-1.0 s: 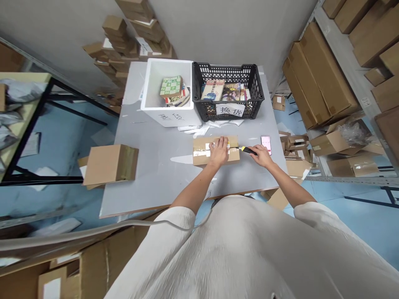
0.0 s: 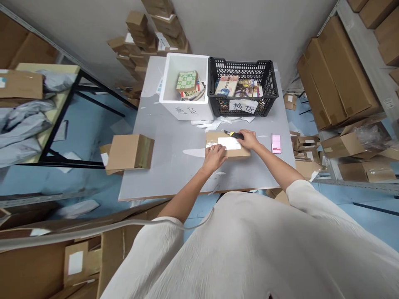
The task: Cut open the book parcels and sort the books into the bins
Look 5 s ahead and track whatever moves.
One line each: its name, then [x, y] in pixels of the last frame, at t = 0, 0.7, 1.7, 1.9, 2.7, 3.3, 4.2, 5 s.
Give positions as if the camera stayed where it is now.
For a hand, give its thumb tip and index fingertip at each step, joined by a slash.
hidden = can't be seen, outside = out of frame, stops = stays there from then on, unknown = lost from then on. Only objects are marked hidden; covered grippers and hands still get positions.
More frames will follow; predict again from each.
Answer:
small taped cardboard parcel: [228, 145] [236, 144] [231, 142] [229, 143] [226, 146] stops
black and yellow utility knife: [236, 135] [246, 148] [254, 136] [253, 142] [258, 144] [254, 141] [258, 145] [256, 147]
left hand: [225, 157]/[226, 149] [226, 149]/[228, 142] [233, 159]/[242, 145] [229, 157]/[237, 142] [237, 158]/[240, 143] [237, 158]/[240, 145] [236, 143]/[237, 133] [239, 144]/[239, 132]
right hand: [238, 139]/[236, 135] [245, 153]/[246, 150] [252, 139]/[254, 139] [250, 145]/[253, 144] [258, 146]/[259, 146] [258, 141]/[255, 142] [261, 146]/[260, 147] [257, 151]/[254, 145]

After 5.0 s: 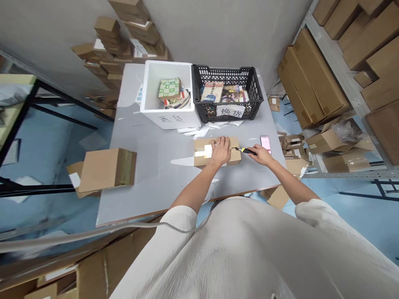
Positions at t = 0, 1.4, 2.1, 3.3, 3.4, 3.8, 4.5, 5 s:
small taped cardboard parcel: [217, 151] [218, 150] [225, 158] [224, 146] [224, 147] [227, 160] [224, 146] [225, 146]
black and yellow utility knife: [247, 150] [246, 150] [249, 145] [247, 151] [249, 151] [252, 146] [247, 144] [225, 143]
left hand: [230, 149]/[229, 137] [212, 163]/[206, 150] [213, 164]/[207, 152] [208, 162]/[207, 152] [208, 162]/[206, 151] [206, 160]/[205, 152] [217, 162]/[219, 153] [216, 161]/[217, 150]
right hand: [249, 154]/[246, 149] [244, 153]/[244, 151] [246, 148]/[248, 146] [244, 153]/[247, 152] [246, 153]/[248, 152] [249, 148]/[251, 148] [243, 146]/[243, 144] [222, 147]/[223, 145]

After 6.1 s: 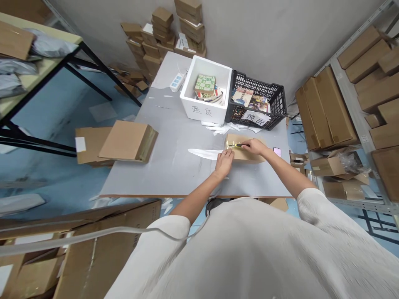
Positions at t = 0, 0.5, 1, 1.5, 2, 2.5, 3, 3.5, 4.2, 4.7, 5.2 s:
black and yellow utility knife: [241, 145] [243, 146] [247, 146] [252, 147] [268, 149] [276, 151] [283, 149] [273, 151] [267, 150] [270, 156] [274, 162]
left hand: [228, 159]/[235, 154] [228, 159]/[235, 153] [229, 159]/[235, 152] [231, 159]/[236, 151] [231, 158]/[234, 150] [231, 156]/[234, 151] [249, 160]/[251, 149] [248, 162]/[249, 150] [248, 162]/[250, 151] [249, 162]/[251, 151] [250, 161]/[252, 147]
right hand: [241, 148]/[241, 146] [244, 147]/[243, 147] [248, 148]/[247, 149] [254, 148]/[254, 151] [269, 151]/[268, 152] [278, 153]/[276, 154] [287, 151]/[283, 155] [274, 153]/[273, 155] [268, 152]/[266, 152] [272, 157]/[271, 160] [275, 161]/[273, 162]

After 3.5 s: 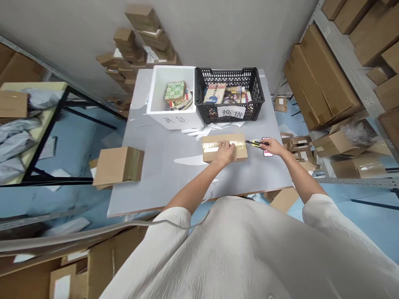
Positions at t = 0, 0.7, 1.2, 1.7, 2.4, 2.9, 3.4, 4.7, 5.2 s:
black and yellow utility knife: [257, 143] [253, 143] [256, 149] [261, 154] [255, 151] [253, 149] [263, 141] [234, 139] [236, 150]
left hand: [234, 160]/[233, 147] [234, 160]/[234, 148] [234, 161]/[235, 148] [234, 158]/[235, 144] [234, 146]/[236, 132] [234, 146]/[235, 134] [234, 146]/[235, 136] [218, 158]/[218, 154] [219, 152]/[220, 144]
right hand: [257, 145]/[258, 147] [253, 145]/[253, 145] [258, 150]/[258, 152] [261, 154]/[261, 155] [257, 155]/[255, 150] [254, 153]/[253, 147] [262, 146]/[262, 140] [234, 143]/[235, 140] [236, 155]/[237, 151]

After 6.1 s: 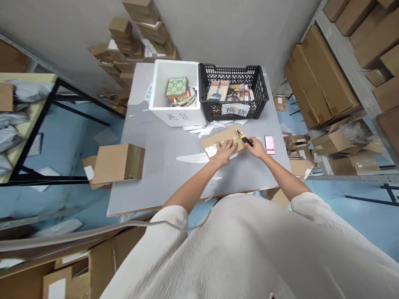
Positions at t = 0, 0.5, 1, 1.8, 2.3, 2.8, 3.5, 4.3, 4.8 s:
black and yellow utility knife: [246, 139] [251, 149] [254, 143] [251, 145] [254, 149] [254, 150] [254, 151] [253, 150] [258, 143]
left hand: [228, 161]/[238, 145] [234, 160]/[235, 148] [234, 161]/[236, 147] [234, 161]/[236, 148] [234, 161]/[236, 148] [234, 160]/[237, 147] [231, 147]/[235, 135] stops
right hand: [245, 144]/[246, 142] [248, 147]/[248, 149] [254, 145]/[254, 145] [253, 146]/[252, 146] [255, 150]/[255, 152] unknown

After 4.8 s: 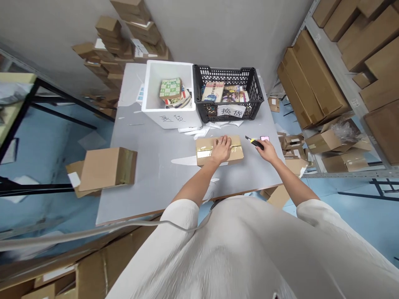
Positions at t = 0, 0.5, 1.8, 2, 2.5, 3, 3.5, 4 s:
black and yellow utility knife: [256, 143] [254, 148] [253, 164] stops
left hand: [231, 148]/[232, 139] [219, 152]/[219, 142] [208, 160]/[201, 149] [209, 160]/[201, 146] [209, 160]/[202, 145] [206, 164]/[209, 160] [215, 174]/[222, 160] [211, 171]/[200, 151]
right hand: [257, 146]/[256, 140] [253, 153]/[254, 151] [245, 148]/[245, 144] [240, 146]/[241, 139] [234, 137]/[233, 130] [233, 140]/[232, 131] [228, 147]/[230, 133] [228, 148]/[230, 132]

